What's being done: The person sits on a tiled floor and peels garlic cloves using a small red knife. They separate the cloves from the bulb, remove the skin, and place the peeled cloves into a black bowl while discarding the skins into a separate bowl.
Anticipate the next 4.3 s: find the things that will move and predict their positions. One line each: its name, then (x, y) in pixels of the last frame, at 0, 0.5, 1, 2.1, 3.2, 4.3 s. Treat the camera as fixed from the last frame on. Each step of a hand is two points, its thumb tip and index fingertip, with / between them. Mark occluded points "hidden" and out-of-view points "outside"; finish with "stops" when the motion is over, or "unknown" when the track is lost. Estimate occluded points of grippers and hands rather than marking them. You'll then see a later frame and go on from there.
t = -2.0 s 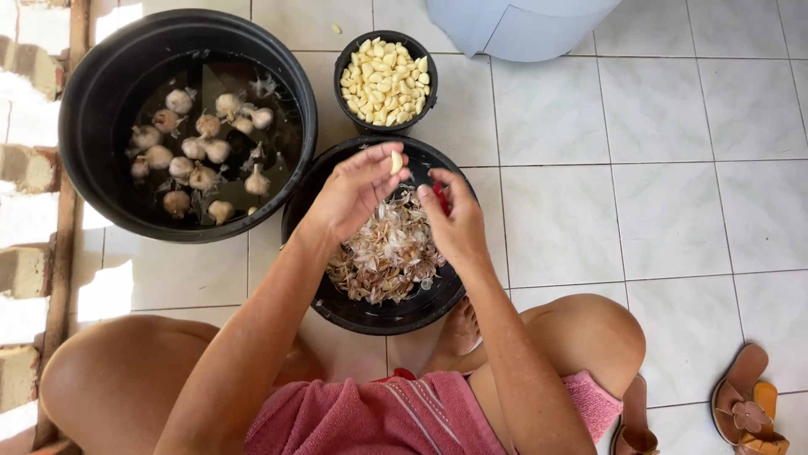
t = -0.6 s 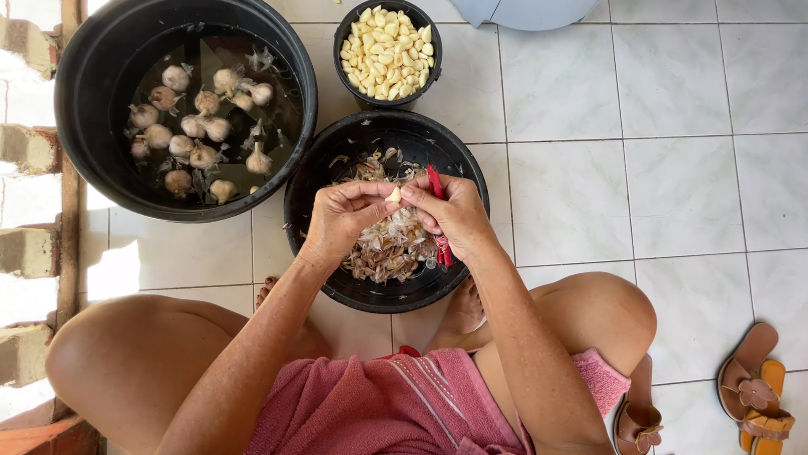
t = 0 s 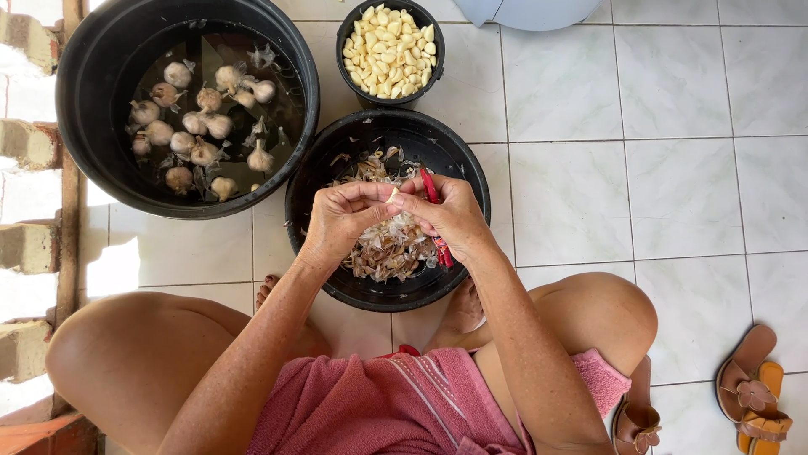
small red knife: (436, 215) (438, 217) (414, 207) (397, 225) hidden (426, 260)
garlic bulb with stem: (259, 159) (259, 159) (259, 159) (246, 148) (337, 236) (309, 231)
left hand: (404, 211)/(396, 187) (388, 202)/(392, 186) (373, 88)/(365, 86) (258, 157)/(237, 157) (376, 218)/(360, 178) (350, 228)/(344, 181)
right hand: (395, 200)/(400, 192) (400, 196)/(403, 194) (403, 220)/(407, 205) (396, 236)/(388, 208) (385, 206)/(373, 182) (392, 195)/(383, 187)

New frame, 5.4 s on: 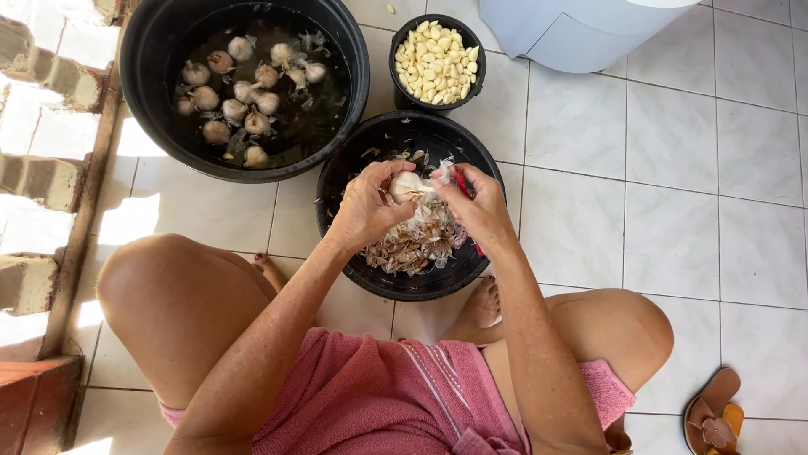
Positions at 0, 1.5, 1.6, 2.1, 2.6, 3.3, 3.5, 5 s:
small red knife: (463, 192) (465, 217) (463, 218) (455, 187) (454, 191) (457, 196) (464, 198) (435, 201)
garlic bulb with stem: (407, 187) (413, 179) (416, 181) (424, 204) (412, 187) (419, 196) (418, 204) (380, 195)
left hand: (414, 205)/(412, 167) (421, 199)/(413, 164) (423, 201)/(414, 166) (411, 212)/(427, 181) (411, 205)/(413, 168) (410, 201)/(425, 183) (412, 220)/(440, 173) (413, 177)/(411, 172)
right hand: (438, 184)/(439, 178) (424, 195)/(433, 202) (428, 197)/(435, 201) (439, 193)/(447, 195) (423, 199)/(429, 184) (422, 202)/(430, 195) (429, 197)/(436, 194) (421, 197)/(421, 162)

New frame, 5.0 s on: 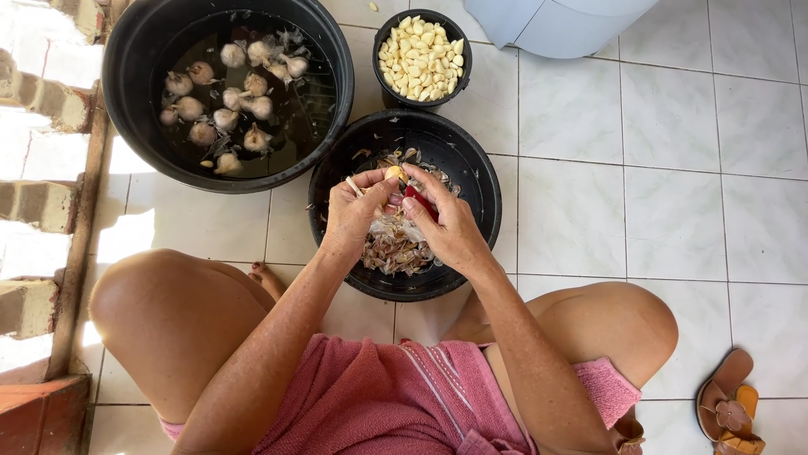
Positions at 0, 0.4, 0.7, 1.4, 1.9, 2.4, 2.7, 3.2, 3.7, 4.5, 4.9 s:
small red knife: (420, 202) (423, 202) (421, 200) (413, 185) (438, 230) (455, 218) (450, 235) (446, 217) (449, 213) stops
garlic bulb with stem: (366, 198) (367, 198) (366, 200) (365, 194) (368, 197) (372, 191) (374, 195) (380, 215) (379, 219) (381, 211) (376, 216)
garlic clove: (394, 172) (396, 174) (394, 179) (396, 176) (406, 174) (402, 180) (405, 188) (416, 202) (417, 203) (415, 190) (407, 191)
left hand: (398, 179)/(396, 173) (399, 183)/(397, 178) (400, 187)/(399, 177) (399, 185)/(398, 174) (404, 184)/(401, 165) (406, 190)/(401, 172) (415, 197)/(405, 176) (417, 205)/(410, 198) (407, 194)/(409, 196) (416, 201)/(412, 191) (406, 198)/(407, 177)
right hand: (405, 199)/(404, 163) (408, 197)/(403, 164) (408, 194)/(400, 168) (412, 191)/(403, 171) (423, 186)/(410, 168) (447, 169)/(432, 157) (419, 175)/(420, 169) (416, 192)/(417, 188) (416, 195)/(419, 186) (421, 180)/(425, 174) (416, 185)/(419, 182)

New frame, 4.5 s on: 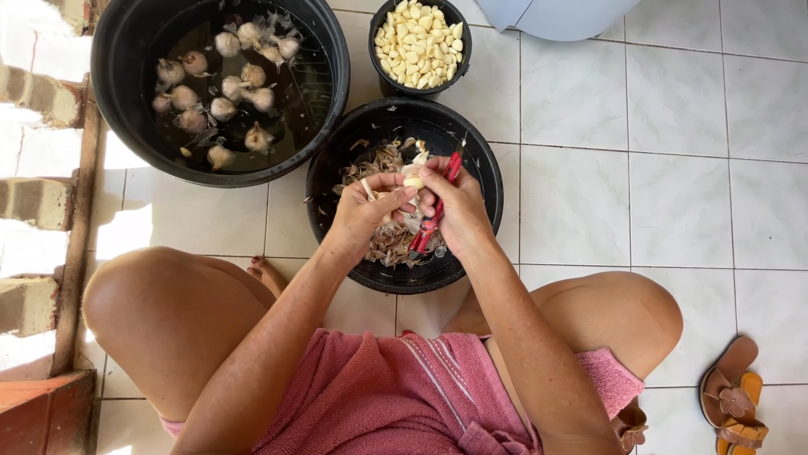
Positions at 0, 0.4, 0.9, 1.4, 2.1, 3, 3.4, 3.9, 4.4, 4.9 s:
small red knife: (438, 202) (442, 204) (465, 180) (444, 184) (445, 191) (455, 175) (446, 178) (462, 210) (458, 209) (454, 211)
garlic bulb with stem: (377, 205) (373, 210) (372, 210) (369, 188) (364, 198) (382, 113) (384, 179) (407, 179) (404, 194) (382, 198)
garlic clove: (413, 182) (404, 184) (406, 189) (398, 185) (390, 178) hidden hidden hidden hidden hidden
left hand: (413, 193)/(409, 183) (403, 191)/(404, 169) (402, 184)/(403, 173) (409, 189)/(397, 170) (374, 164)/(393, 163) (380, 119)/(388, 87) (389, 206)/(397, 158) (414, 202)/(417, 131) (421, 205)/(426, 180) (402, 179)/(408, 173)
right hand: (418, 172)/(422, 166) (414, 177)/(416, 174) (437, 163)/(441, 157) (419, 192)/(418, 189) (431, 197)/(438, 186) (450, 189)/(452, 172) (430, 198)/(424, 172) (425, 170)/(426, 172) (419, 191)/(421, 187) (442, 168)/(427, 156)

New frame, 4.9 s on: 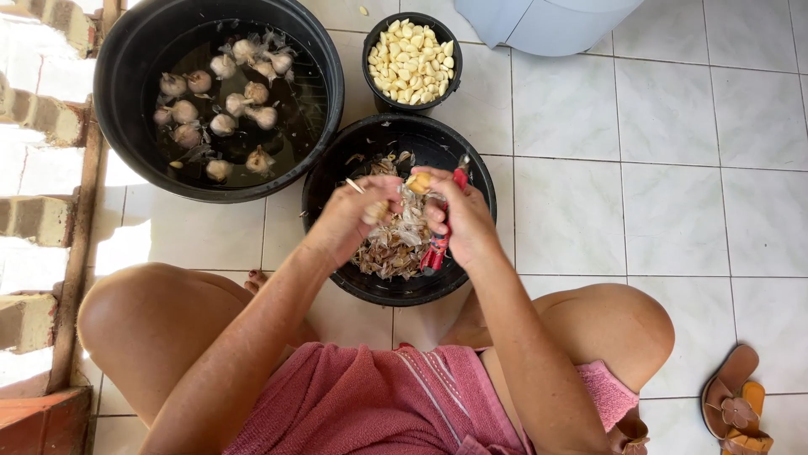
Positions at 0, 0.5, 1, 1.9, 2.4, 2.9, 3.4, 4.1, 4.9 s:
small red knife: (446, 221) (419, 193) (416, 202) (407, 191) (437, 236) (435, 235) (439, 222) (436, 216) (448, 213)
garlic bulb with stem: (375, 210) (364, 192) (370, 190) (366, 189) (367, 186) (360, 187) (368, 200) (368, 200) (353, 200)
garlic clove: (419, 182) (387, 177) (392, 181) (390, 179) (393, 178) (393, 182) (400, 195) (399, 195) (372, 177)
left hand: (394, 192)/(400, 185) (396, 184)/(392, 170) (398, 190)/(394, 175) (400, 189)/(394, 172) (398, 189)/(394, 164) (402, 186)/(397, 169) (405, 208)/(397, 187) (402, 209)/(395, 196) (370, 177)/(377, 168)
right hand: (432, 180)/(418, 168) (410, 198)/(408, 166) (398, 206)/(395, 169) (400, 195)/(396, 170) (415, 183)/(402, 168) (418, 182)/(402, 169) (401, 186)/(408, 187) (402, 195)/(408, 188) (434, 172)/(435, 170)

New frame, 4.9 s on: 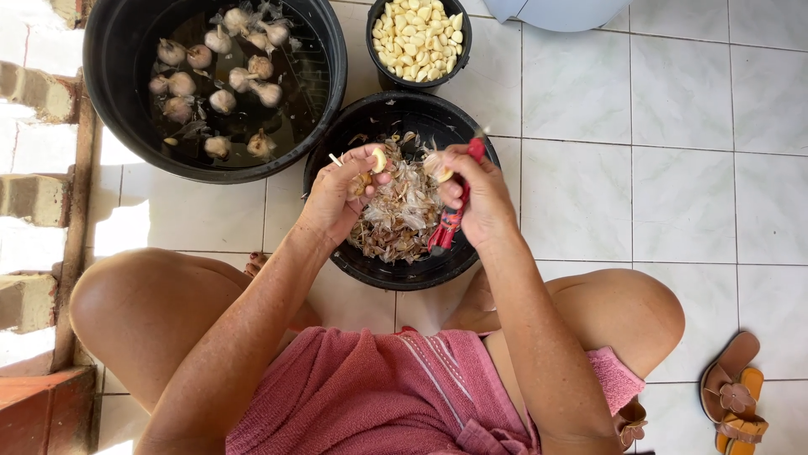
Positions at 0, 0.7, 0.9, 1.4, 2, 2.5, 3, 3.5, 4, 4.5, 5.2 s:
small red knife: (457, 198) (438, 206) (442, 201) (441, 209) (466, 168) (430, 198) (447, 175) (447, 203) (458, 201) (461, 248) (429, 169)
garlic bulb with stem: (359, 183) (368, 189) (373, 184) (370, 194) (363, 195) (379, 103) (365, 129) (392, 179) (389, 160) (361, 163) (366, 163)
garlic clove: (377, 159) (399, 171) (395, 175) (405, 178) (390, 173) (403, 86) hidden hidden hidden hidden hidden
garlic clove: hidden hidden hidden hidden hidden hidden hidden hidden (453, 156) (400, 157) (406, 159)
left hand: (376, 160)/(383, 149) (403, 177)/(404, 169) (406, 183)/(404, 167) (403, 176)/(403, 169) (390, 162)/(396, 159) (398, 75)/(398, 79) (372, 154)/(378, 111) (412, 199)/(399, 172) (407, 174)/(404, 148) (401, 159)/(399, 148) (407, 164)/(402, 153)
right hand: (443, 155)/(445, 153) (411, 170)/(411, 174) (404, 177)/(415, 166) (415, 171)/(420, 179) (437, 161)/(445, 166) (421, 207)/(427, 200) (438, 183)/(439, 178) (401, 186)/(408, 174) (452, 153)/(440, 148) (431, 172)/(429, 147) (420, 177)/(412, 150)

